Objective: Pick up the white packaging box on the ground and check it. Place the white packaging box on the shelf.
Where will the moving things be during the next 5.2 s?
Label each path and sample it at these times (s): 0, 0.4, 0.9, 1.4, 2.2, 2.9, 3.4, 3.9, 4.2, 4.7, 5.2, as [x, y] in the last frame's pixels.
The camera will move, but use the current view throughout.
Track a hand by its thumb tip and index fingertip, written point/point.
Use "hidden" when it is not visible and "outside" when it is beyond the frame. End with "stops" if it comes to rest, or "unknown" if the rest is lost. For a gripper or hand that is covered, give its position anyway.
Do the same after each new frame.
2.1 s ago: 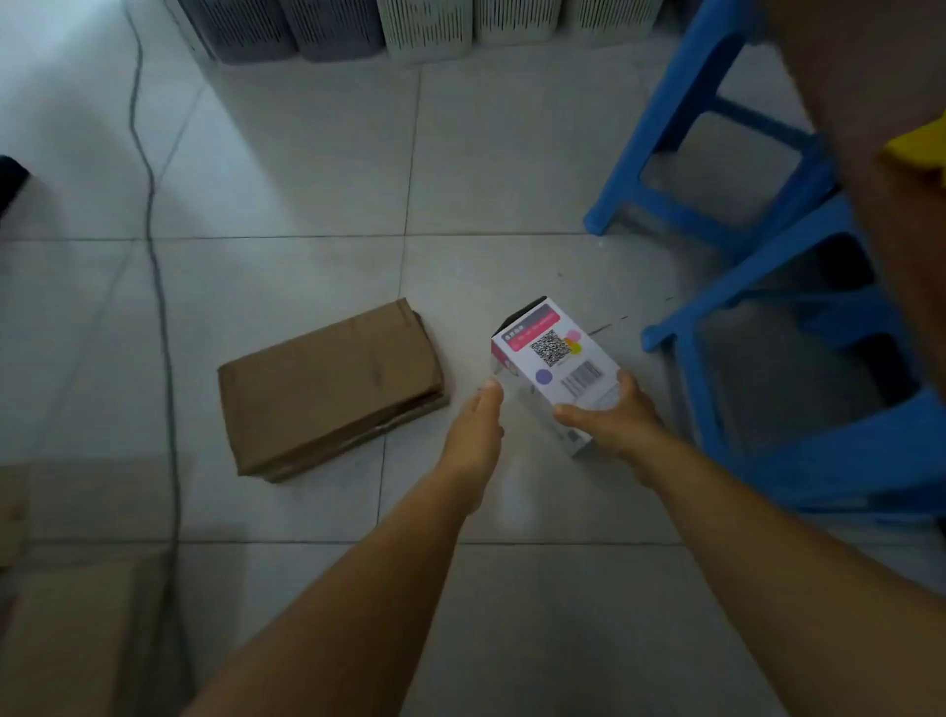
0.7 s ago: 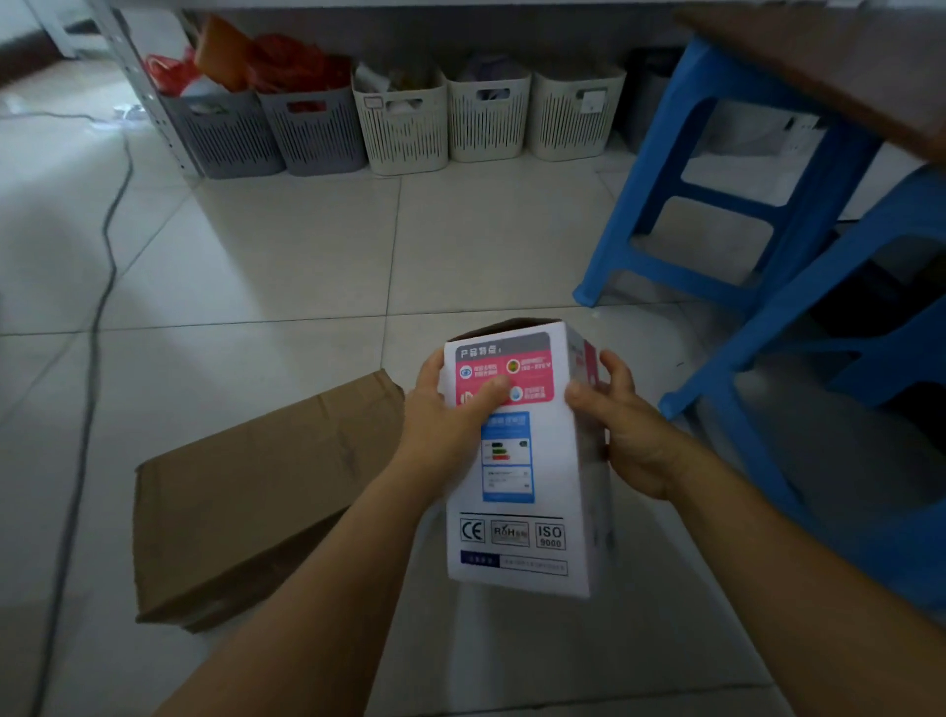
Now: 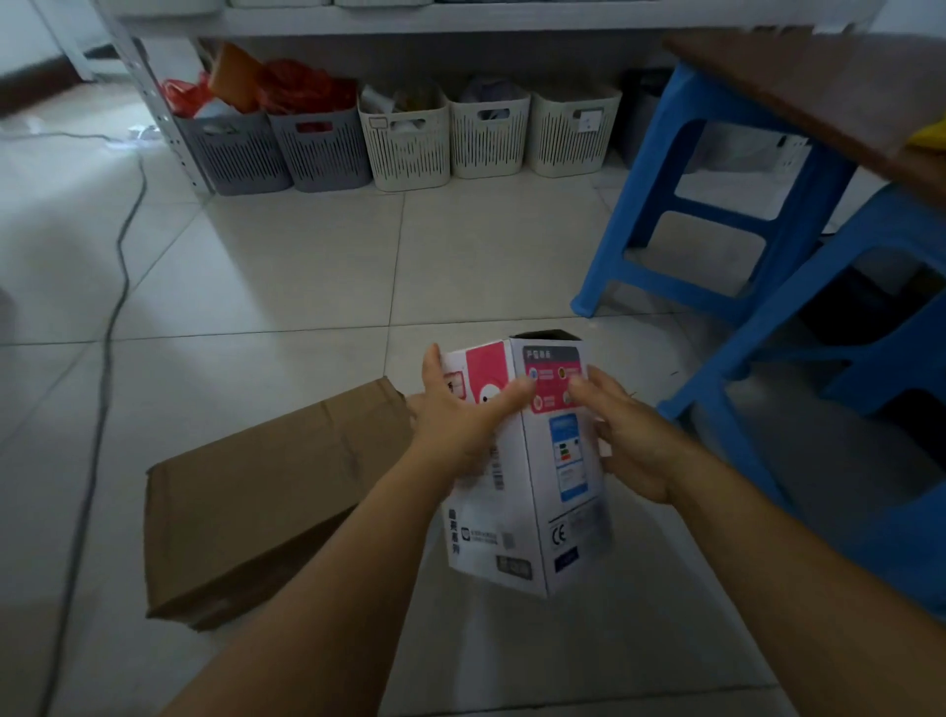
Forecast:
white and pink packaging box: [525, 461] [525, 450] [553, 441] [528, 392] [518, 366] [502, 365] [501, 366] [503, 366] [503, 365] [501, 363] [546, 343]
left hand: [537, 377]/[440, 344] [465, 346]/[486, 369] [520, 390]/[518, 388] [480, 365]/[459, 347] [498, 415]/[455, 354] [481, 410]/[443, 356] [478, 413]/[445, 358] [479, 411]/[446, 356] [478, 413]/[447, 357] [476, 410]/[444, 355] [490, 361]/[478, 366]
right hand: [563, 383]/[552, 375] [558, 395]/[579, 367] [593, 388]/[553, 371] [550, 373]/[567, 308] [539, 388]/[556, 304] [505, 427]/[499, 358] [505, 421]/[504, 356] [499, 426]/[495, 371] [510, 414]/[506, 367] [545, 376]/[557, 318] [599, 335]/[556, 338]

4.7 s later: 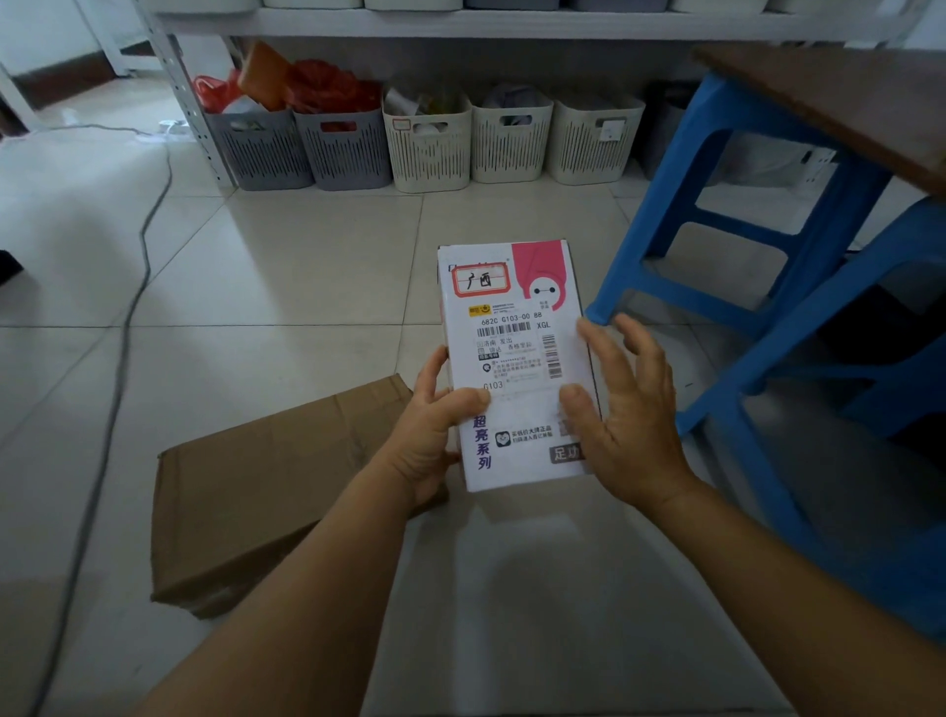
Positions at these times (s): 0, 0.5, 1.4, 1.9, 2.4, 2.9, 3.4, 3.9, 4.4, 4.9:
white and pink packaging box: [519, 364] [566, 347] hidden hidden hidden hidden hidden hidden hidden hidden
left hand: [492, 410]/[460, 355] [509, 361]/[495, 366] unknown
right hand: [565, 378]/[579, 321] [621, 339]/[575, 341] unknown

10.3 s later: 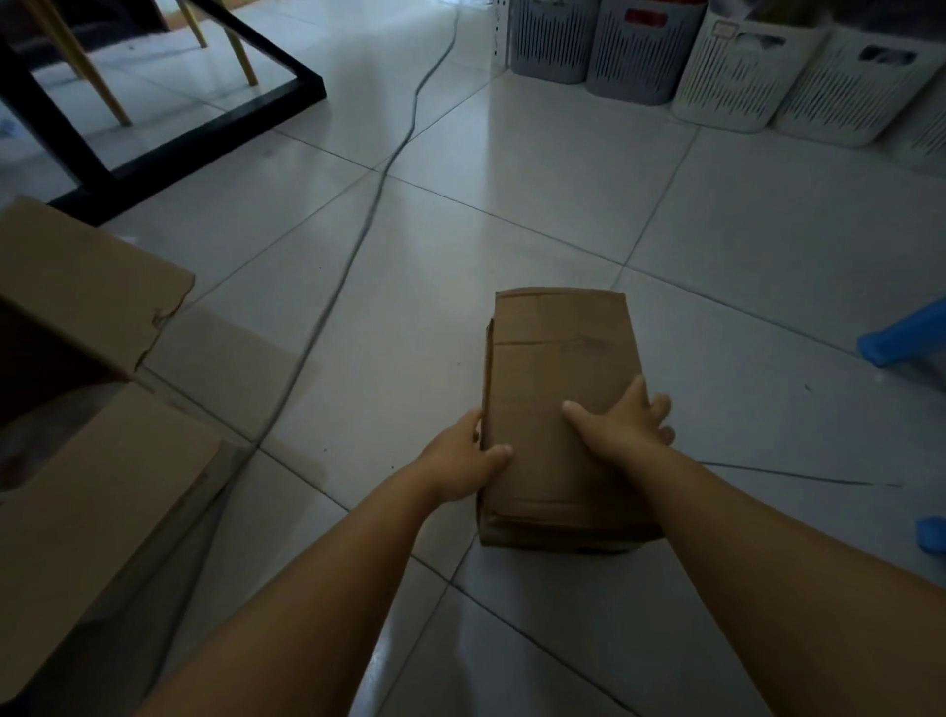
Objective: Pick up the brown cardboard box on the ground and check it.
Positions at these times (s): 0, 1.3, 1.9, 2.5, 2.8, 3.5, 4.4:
brown cardboard box: [565, 417] [546, 405] [519, 360] [505, 325] [492, 296] [462, 268] [453, 266]
left hand: [511, 440]/[493, 406] [455, 337]/[489, 357] [428, 348]/[452, 368] [449, 370]/[414, 320] [449, 350]/[408, 296] [418, 326]/[393, 277] [409, 328]/[390, 289]
right hand: [561, 404]/[638, 372] [498, 389]/[565, 310] [580, 337]/[579, 303] [554, 331]/[599, 249] [479, 354]/[486, 263] [457, 389]/[455, 315] [470, 392]/[461, 336]

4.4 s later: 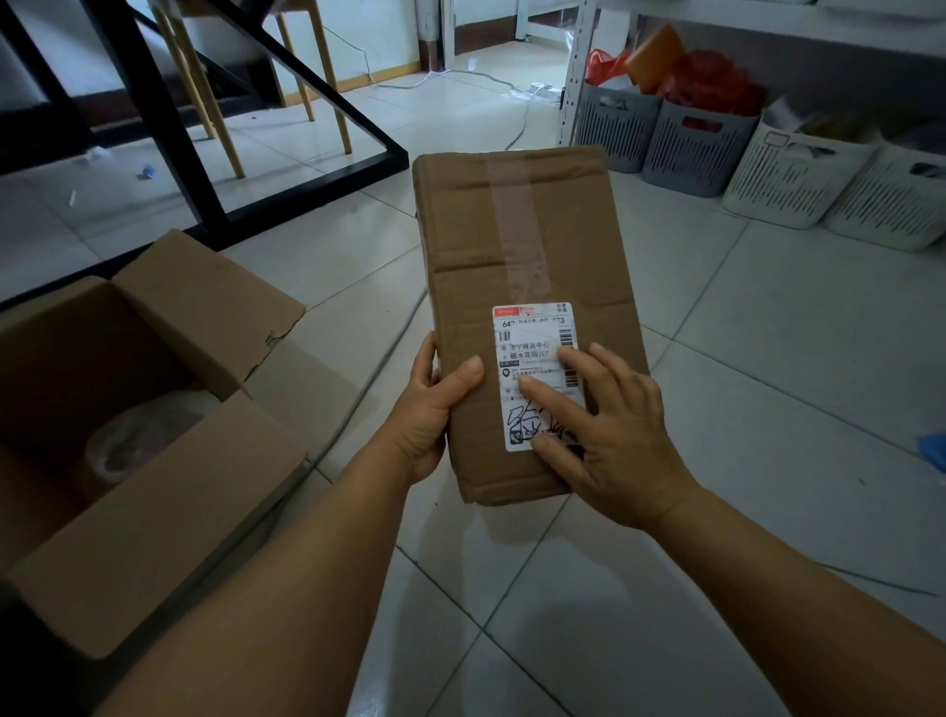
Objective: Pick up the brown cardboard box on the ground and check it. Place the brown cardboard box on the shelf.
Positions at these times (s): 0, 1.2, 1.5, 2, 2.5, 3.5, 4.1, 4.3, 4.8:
brown cardboard box: [529, 322] [569, 354] [580, 330] hidden hidden hidden hidden hidden hidden
left hand: [486, 371]/[465, 336] [488, 336]/[481, 356] [444, 286]/[459, 331] unknown
right hand: [537, 434]/[530, 383] [650, 361]/[609, 371] [688, 327]/[631, 352] unknown

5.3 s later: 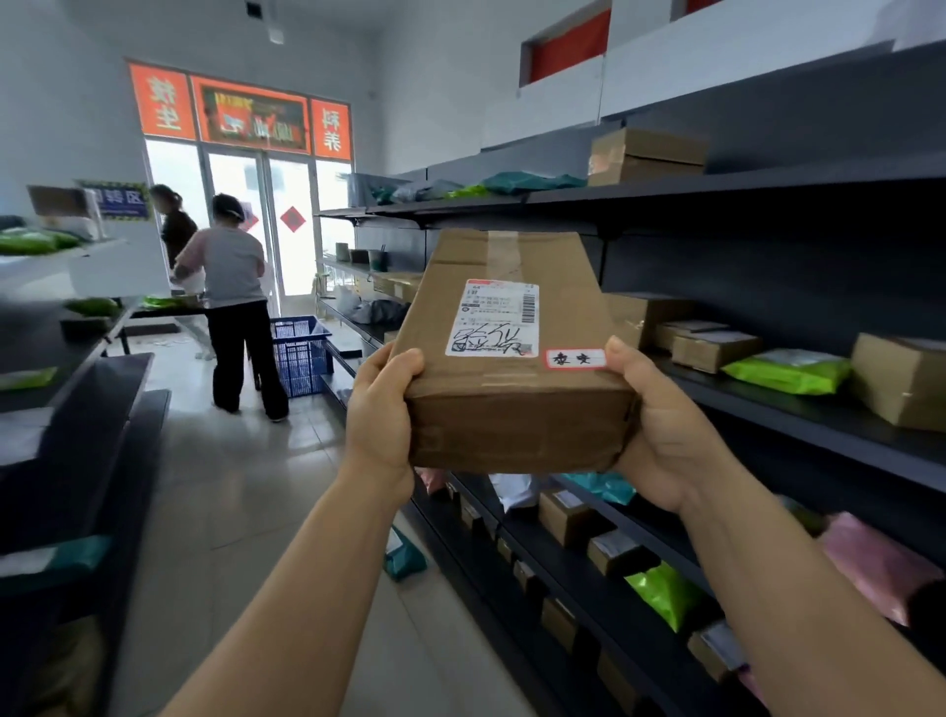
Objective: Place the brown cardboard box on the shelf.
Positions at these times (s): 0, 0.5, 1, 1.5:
brown cardboard box: [514, 352] [447, 310] [480, 285] [517, 286]
left hand: [422, 357]/[425, 348] [382, 303]/[386, 306] [437, 278]/[447, 285] [487, 267]/[494, 279]
right hand: [601, 350]/[581, 350] [512, 284]/[481, 303] [518, 262]/[515, 273] [527, 277]/[554, 265]

